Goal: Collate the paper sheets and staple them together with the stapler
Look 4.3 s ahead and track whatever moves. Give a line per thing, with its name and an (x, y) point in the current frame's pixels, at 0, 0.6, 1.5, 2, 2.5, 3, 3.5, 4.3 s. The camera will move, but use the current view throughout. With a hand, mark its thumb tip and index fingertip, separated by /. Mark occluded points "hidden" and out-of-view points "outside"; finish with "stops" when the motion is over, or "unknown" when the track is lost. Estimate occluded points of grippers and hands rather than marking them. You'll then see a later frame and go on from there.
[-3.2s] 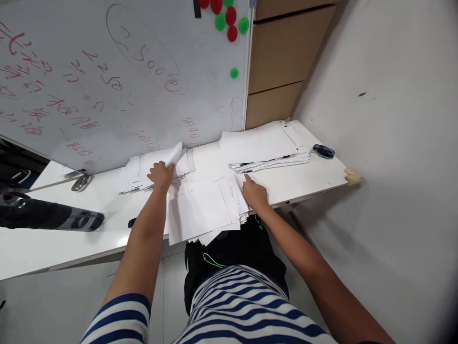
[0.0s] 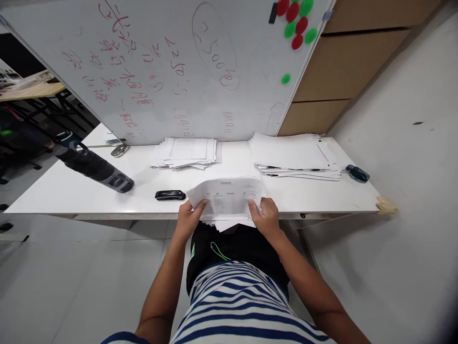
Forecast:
black stapler: (170, 195) (173, 194) (175, 197) (172, 199) (173, 197) (173, 197) (176, 197) (180, 190)
sheets with a lightly printed table: (226, 198) (214, 203) (197, 203) (199, 204) (197, 204) (200, 202) (199, 202) (234, 184)
left hand: (206, 201)/(205, 196) (177, 196)/(176, 188) (181, 191)/(179, 187) (186, 175)/(182, 175) (186, 176)/(182, 177) (186, 177)/(182, 177) (177, 173)/(176, 171) (172, 183)/(174, 189)
right hand: (249, 200)/(247, 205) (230, 196)/(228, 195) (208, 201)/(206, 198) (211, 201)/(208, 198) (210, 208)/(209, 207) (209, 209)/(210, 210) (209, 206)/(204, 204) (252, 187)/(250, 185)

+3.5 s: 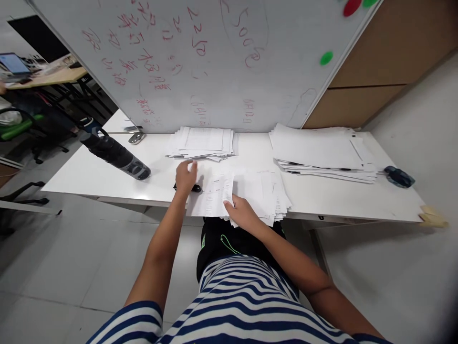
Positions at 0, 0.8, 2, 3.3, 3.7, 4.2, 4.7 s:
sheets with a lightly printed table: (213, 195) (251, 179) (249, 196) stops
left hand: (192, 163)/(191, 162) (187, 173)/(188, 179) (213, 179)/(209, 173) (221, 148)/(209, 142) (219, 146)/(211, 143) (213, 142)/(208, 144) (202, 147)/(199, 132)
right hand: (225, 200)/(220, 198) (273, 184)/(268, 181) (288, 181)/(289, 172) (295, 178)/(290, 169) (295, 177)/(289, 169) stops

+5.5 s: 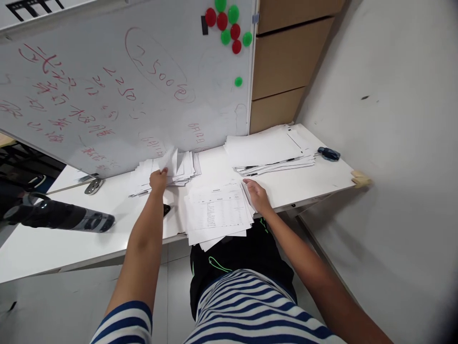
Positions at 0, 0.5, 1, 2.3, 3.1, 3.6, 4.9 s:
black stapler: (166, 209) (166, 209) (166, 209) (157, 217) (165, 227) (160, 229) (169, 225)
sheets with dense dark print: (165, 164) (210, 193) (208, 202) (216, 202) (206, 217) (207, 216) (192, 219)
left hand: (167, 168)/(168, 173) (187, 209)/(195, 197) (155, 221)/(173, 201) (164, 217)/(159, 209) (168, 230)/(164, 226) (162, 232)/(159, 226) (166, 203)/(169, 203)
right hand: (249, 184)/(244, 180) (238, 203)/(233, 184) (232, 200)/(230, 191) (235, 207)/(235, 201) (220, 218)/(218, 210) (220, 215)/(218, 207) (199, 215)/(199, 212)

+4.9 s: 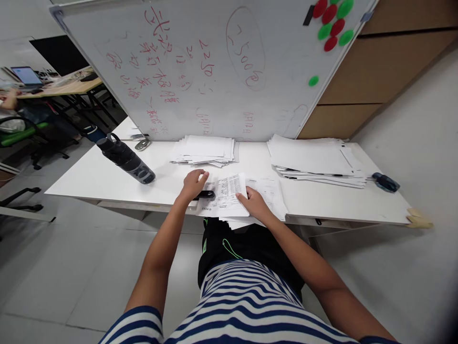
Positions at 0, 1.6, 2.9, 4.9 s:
black stapler: (203, 194) (205, 191) (193, 182) (193, 182)
sheets with dense dark print: (223, 196) (240, 186) (235, 210) (235, 210)
blank white sheets: (205, 147) (205, 147) (205, 147) (257, 172)
left hand: (207, 173)/(207, 175) (201, 181)/(200, 192) (200, 161)/(198, 160) (229, 158)/(224, 164)
right hand: (237, 193)/(235, 191) (265, 192)/(260, 194) (293, 192)/(295, 188) unknown

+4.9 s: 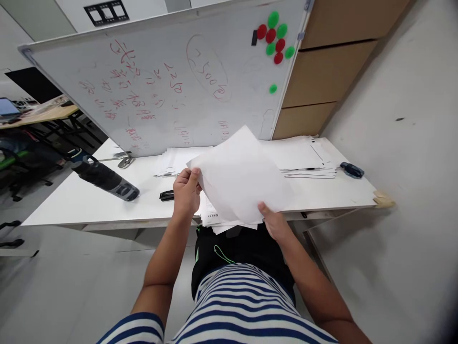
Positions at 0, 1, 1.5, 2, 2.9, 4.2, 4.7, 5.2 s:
black stapler: (168, 195) (168, 195) (168, 195) (168, 195) (168, 195) (186, 206) (184, 204) (181, 203)
blank white sheets: (236, 177) (240, 187) (233, 194) (233, 182) (231, 194) (209, 211) stops
left hand: (197, 168)/(195, 174) (206, 182)/(208, 192) (205, 188)/(206, 196) (212, 200)/(212, 193) (213, 197)/(212, 194) (190, 209)/(188, 201) (188, 198)/(188, 192) (195, 181)/(194, 182)

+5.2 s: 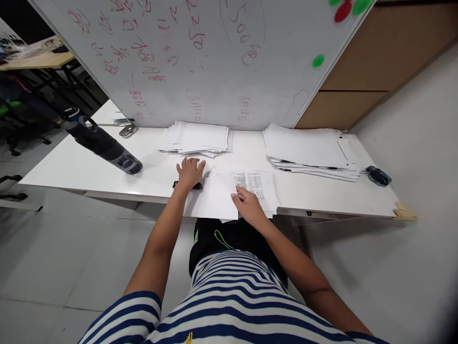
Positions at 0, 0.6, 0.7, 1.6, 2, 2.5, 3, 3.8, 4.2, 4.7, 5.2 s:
black stapler: (188, 184) (189, 186) (189, 187) (186, 187) (194, 189) (192, 183) (192, 182) (166, 172) stops
blank white sheets: (214, 195) (214, 198) (212, 197) (220, 203) (228, 196) (233, 187) (237, 193) stops
left hand: (204, 163)/(202, 163) (203, 164)/(202, 164) (200, 162)/(200, 163) (204, 166)/(200, 166) (189, 171)/(191, 168) (188, 177)/(189, 185) (186, 174)/(187, 177) (217, 145)/(212, 134) (214, 139)/(210, 136) (214, 140)/(213, 138) (214, 139)/(214, 139)
right hand: (233, 195)/(228, 187) (227, 204)/(224, 204) (226, 203)/(225, 209) (238, 208)/(237, 217) (251, 196)/(249, 204) (261, 188)/(254, 185) (265, 189)/(270, 183) (281, 178)/(286, 174) stops

